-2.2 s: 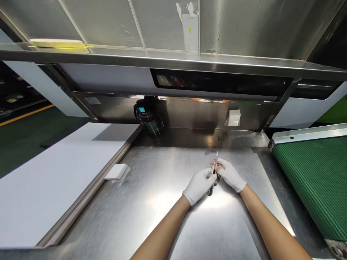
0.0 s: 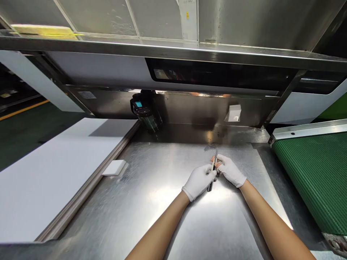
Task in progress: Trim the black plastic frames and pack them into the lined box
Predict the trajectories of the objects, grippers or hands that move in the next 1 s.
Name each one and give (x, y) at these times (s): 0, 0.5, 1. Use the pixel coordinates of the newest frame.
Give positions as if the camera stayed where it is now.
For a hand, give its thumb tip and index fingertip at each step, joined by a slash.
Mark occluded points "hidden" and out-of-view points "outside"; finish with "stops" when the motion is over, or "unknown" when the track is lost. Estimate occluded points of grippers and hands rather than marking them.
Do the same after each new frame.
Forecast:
right hand: (213, 166)/(211, 162) (211, 162)/(210, 161) (224, 150)/(222, 151)

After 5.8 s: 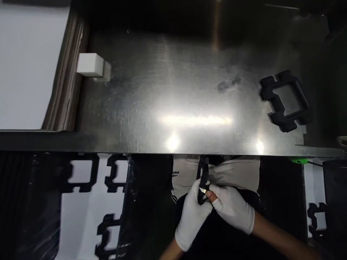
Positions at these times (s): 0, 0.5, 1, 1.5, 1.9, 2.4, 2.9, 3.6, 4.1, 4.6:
slim metal trimming knife: hidden (206, 191) (213, 183) (220, 175) (201, 192) (211, 194) (209, 196) (208, 196) (212, 191) (260, 151)
black plastic frame: (203, 179) (201, 178) (200, 178) (197, 185) (184, 189) (189, 187) (188, 185) (188, 184) (188, 184) (171, 179)
left hand: (212, 198)/(212, 187) (211, 195)/(208, 192) (211, 196)/(209, 194) (193, 192)/(193, 188) (173, 195)/(187, 185) (205, 198)/(200, 197) (203, 195)/(198, 195) unknown

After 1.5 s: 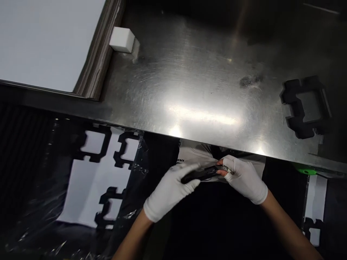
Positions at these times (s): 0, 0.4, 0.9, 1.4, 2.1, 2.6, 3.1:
slim metal trimming knife: (226, 168) (205, 180) (214, 185) (210, 188) (208, 187) (214, 183) (273, 151)
black plastic frame: (202, 173) (190, 175) (191, 176) (190, 173) (190, 173) (191, 173) (190, 156)
left hand: (198, 179)/(198, 175) (180, 177)/(191, 172) (205, 189)/(200, 188) (204, 186)/(198, 185) unknown
right hand: (216, 168)/(218, 172) (189, 182)/(194, 180) (214, 186)/(219, 196) (210, 188)/(209, 189) (207, 186)/(207, 189) (213, 183)/(212, 189) (271, 151)/(270, 166)

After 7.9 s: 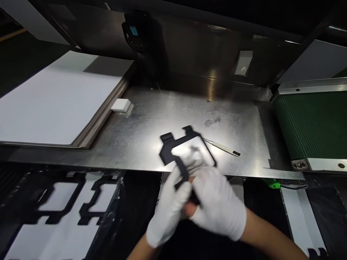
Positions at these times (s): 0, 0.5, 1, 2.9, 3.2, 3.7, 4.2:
slim metal trimming knife: (221, 147) (221, 147) (193, 222) hidden (203, 236) (203, 232) hidden
black plastic frame: (187, 155) (169, 219) (191, 206) (185, 216) (183, 217) (181, 218) (166, 170)
left hand: (189, 179)/(192, 163) (178, 247)/(177, 235) (197, 228)/(193, 228) (200, 235)/(192, 236) (197, 232)/(190, 241) (196, 229)/(189, 243) (149, 188)/(152, 205)
right hand: (188, 193)/(191, 186) (222, 146)/(223, 148) (185, 227)/(194, 236) unknown

